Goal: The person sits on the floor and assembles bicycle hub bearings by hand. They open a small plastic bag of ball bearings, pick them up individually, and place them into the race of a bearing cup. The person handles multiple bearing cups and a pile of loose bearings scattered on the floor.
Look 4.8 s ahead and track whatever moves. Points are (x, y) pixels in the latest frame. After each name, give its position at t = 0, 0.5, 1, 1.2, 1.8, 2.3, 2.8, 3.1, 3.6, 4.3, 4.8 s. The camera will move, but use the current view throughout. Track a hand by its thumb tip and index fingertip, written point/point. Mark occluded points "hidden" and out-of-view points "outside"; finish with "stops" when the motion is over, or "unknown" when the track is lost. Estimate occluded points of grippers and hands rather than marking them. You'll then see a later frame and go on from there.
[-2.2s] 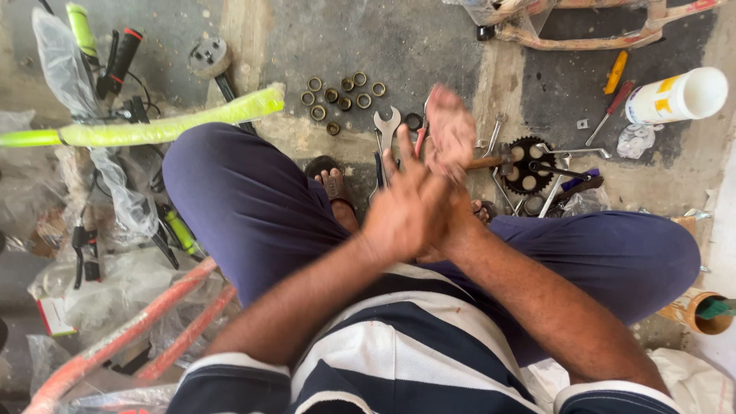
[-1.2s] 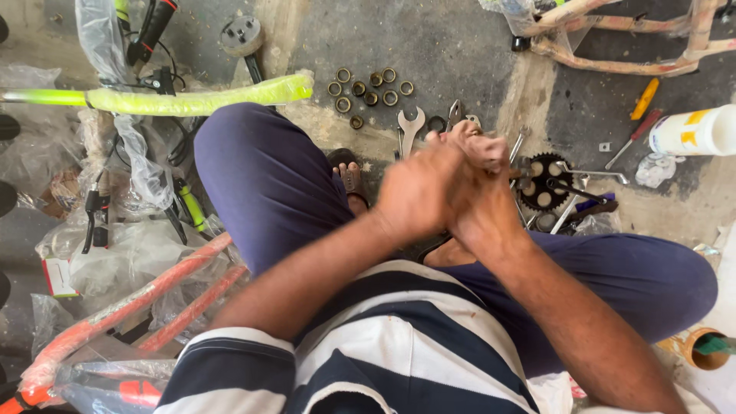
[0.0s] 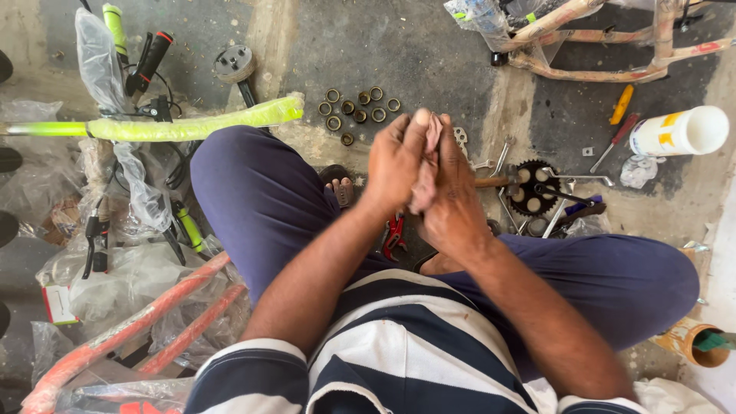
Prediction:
pink cloth rag: (427, 167) (432, 182) (423, 171) (410, 156) (429, 165) (398, 123) (392, 123) (413, 141) (474, 184) (513, 186) (443, 151)
left hand: (421, 123)/(429, 137) (438, 117)/(438, 131) (430, 107)/(428, 135) (415, 122)/(420, 134) (414, 142)/(427, 134) (364, 106)/(398, 107) (366, 103)/(398, 96) (417, 130)/(429, 121) (462, 215)/(461, 178) (487, 217)/(507, 185) (428, 132)/(443, 140)
right hand: (408, 188)/(423, 132) (521, 179)/(436, 134) (491, 191)/(432, 140) (441, 216)/(437, 148) (425, 205)/(423, 167) (442, 215)/(434, 203) (422, 205)/(437, 158) (421, 186)/(406, 157) (457, 160)/(488, 99) (524, 155)/(477, 119) (446, 179)/(467, 125)

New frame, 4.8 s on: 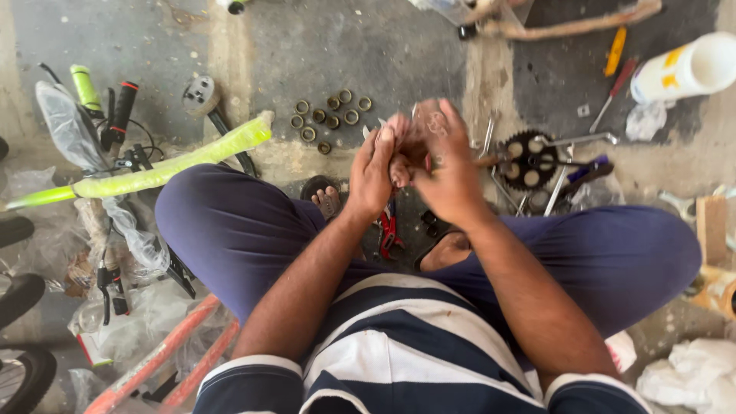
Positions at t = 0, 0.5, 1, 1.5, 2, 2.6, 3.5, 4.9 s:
pink cloth rag: (406, 144) (379, 108) (362, 99) (386, 125) (454, 187) (463, 189) (429, 153) (427, 198)
left hand: (385, 129)/(405, 132) (363, 92)/(382, 89) (353, 100)/(358, 78) (381, 133)/(394, 105) (463, 186)/(471, 159) (450, 198)/(457, 183) (430, 157)/(430, 140) (443, 203)/(434, 176)
right hand: (418, 170)/(421, 112) (415, 171)/(409, 134) (429, 156)/(400, 130) (413, 204)/(402, 179) (405, 236)/(399, 221) (427, 268)/(422, 233) (591, 217)/(603, 160) (552, 246)/(559, 242)

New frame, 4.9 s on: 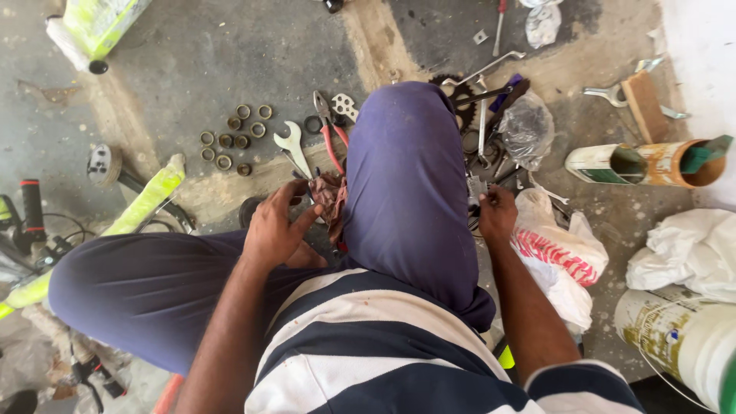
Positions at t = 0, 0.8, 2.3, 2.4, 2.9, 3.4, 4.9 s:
pink cloth rag: (330, 201) (327, 216) (327, 216) (327, 216) (327, 216) (345, 229) (341, 239)
small plastic bag of ball bearings: (477, 190) (296, 124) (278, 151) (270, 143) (230, 125) (239, 117) (261, 117)
left hand: (319, 208)/(305, 184) (287, 178)/(274, 132) (279, 147)/(273, 149) (274, 149)/(267, 149) (222, 139)/(226, 134) (221, 122)/(240, 118) (247, 122)/(256, 119)
right hand: (483, 195)/(489, 190) (313, 111)/(320, 92) (283, 155)/(279, 136) (277, 156)/(273, 143) (300, 159)/(301, 149) (346, 267)/(340, 266) (478, 132)/(474, 132)

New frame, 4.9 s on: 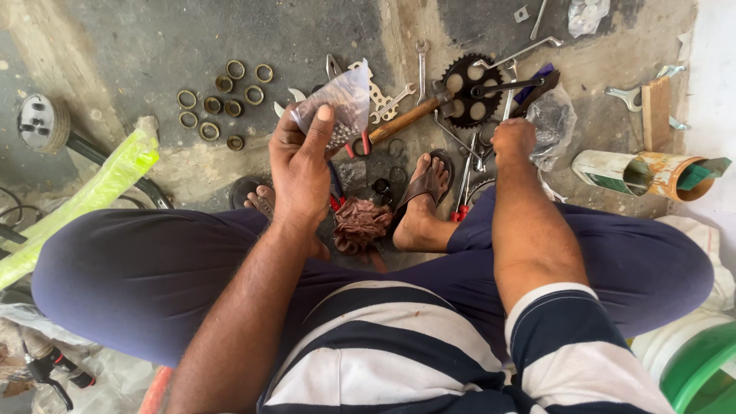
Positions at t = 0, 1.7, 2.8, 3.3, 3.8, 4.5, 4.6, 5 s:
small plastic bag of ball bearings: (338, 107) (190, 89) (258, 93) (278, 102) (297, 110) (303, 120) (306, 124) (312, 132)
thin metal pick: hidden (257, 189) hidden (272, 149) (301, 129) (327, 209) stops
left hand: (323, 111)/(330, 108) (171, 103)/(184, 90) (232, 107)/(245, 97) (250, 107)/(271, 99) (271, 126)/(264, 92) (271, 112)/(286, 111) (274, 114)/(289, 113) (285, 116)/(300, 109)
right hand: (505, 125)/(501, 125) (515, 45)/(492, 19) (312, 177)/(305, 168) (303, 138)/(295, 120) (323, 80)/(320, 73) (336, 123)/(342, 123) (349, 104)/(350, 99) (318, 133)/(323, 105)

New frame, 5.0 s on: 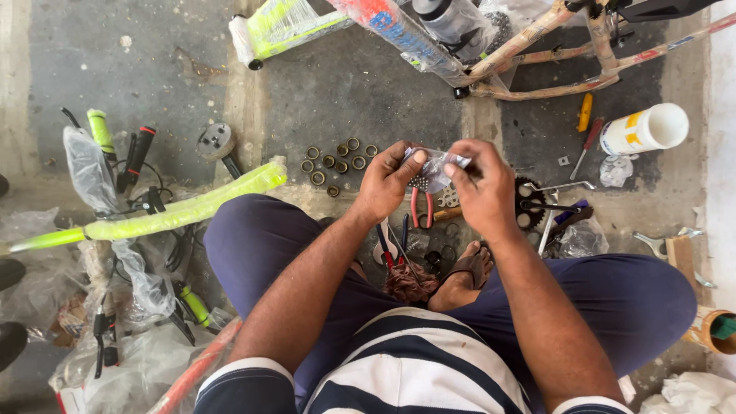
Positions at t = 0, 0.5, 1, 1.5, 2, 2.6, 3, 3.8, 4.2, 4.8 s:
small plastic bag of ball bearings: (435, 169) (429, 172) (424, 179) (424, 176) (432, 176) (431, 169) (432, 162) (433, 155) (432, 153) (423, 167)
left hand: (421, 155)/(428, 156) (427, 163)/(434, 161) (426, 161)/(424, 160) (424, 158)/(420, 161) (423, 162)/(420, 162) (422, 159)/(419, 164) (424, 153)/(418, 159) (422, 140)/(419, 145) (418, 141)/(419, 145) (412, 143)/(415, 146)
right hand: (443, 167)/(451, 153) (431, 175)/(439, 162) (430, 180)/(430, 171) (429, 179)/(430, 166) (430, 181)/(426, 173) (422, 186)/(420, 180) (424, 174)/(429, 167) (423, 174)/(423, 170) (415, 171)/(417, 165) (409, 189)/(411, 188)

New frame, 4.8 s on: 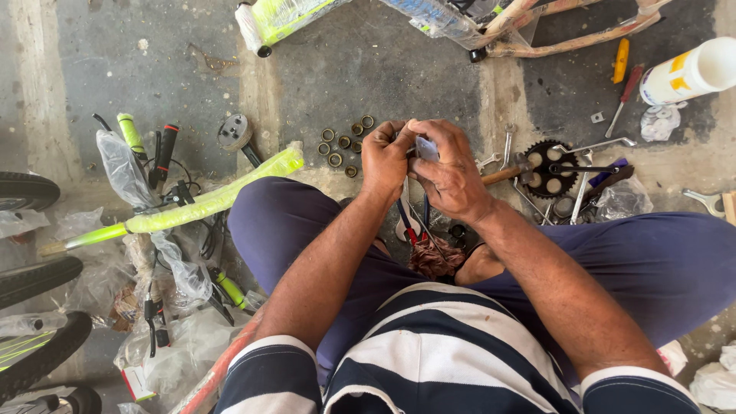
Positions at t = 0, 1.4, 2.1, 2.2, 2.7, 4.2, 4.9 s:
small plastic bag of ball bearings: (424, 148) (430, 170) (441, 163) (442, 163) (442, 169) (454, 172) (426, 136)
left hand: (412, 125)/(417, 127) (433, 188)/(430, 145) (431, 177)/(434, 126) (432, 175)/(438, 128) (444, 173)/(445, 157) (432, 184)/(445, 174) (429, 153)/(419, 148)
right hand: (411, 173)/(412, 172) (444, 155)/(434, 160) (468, 147)/(449, 147) (466, 146)/(448, 147) (465, 144)/(442, 151) (478, 139)/(443, 149) (451, 150)/(442, 149)

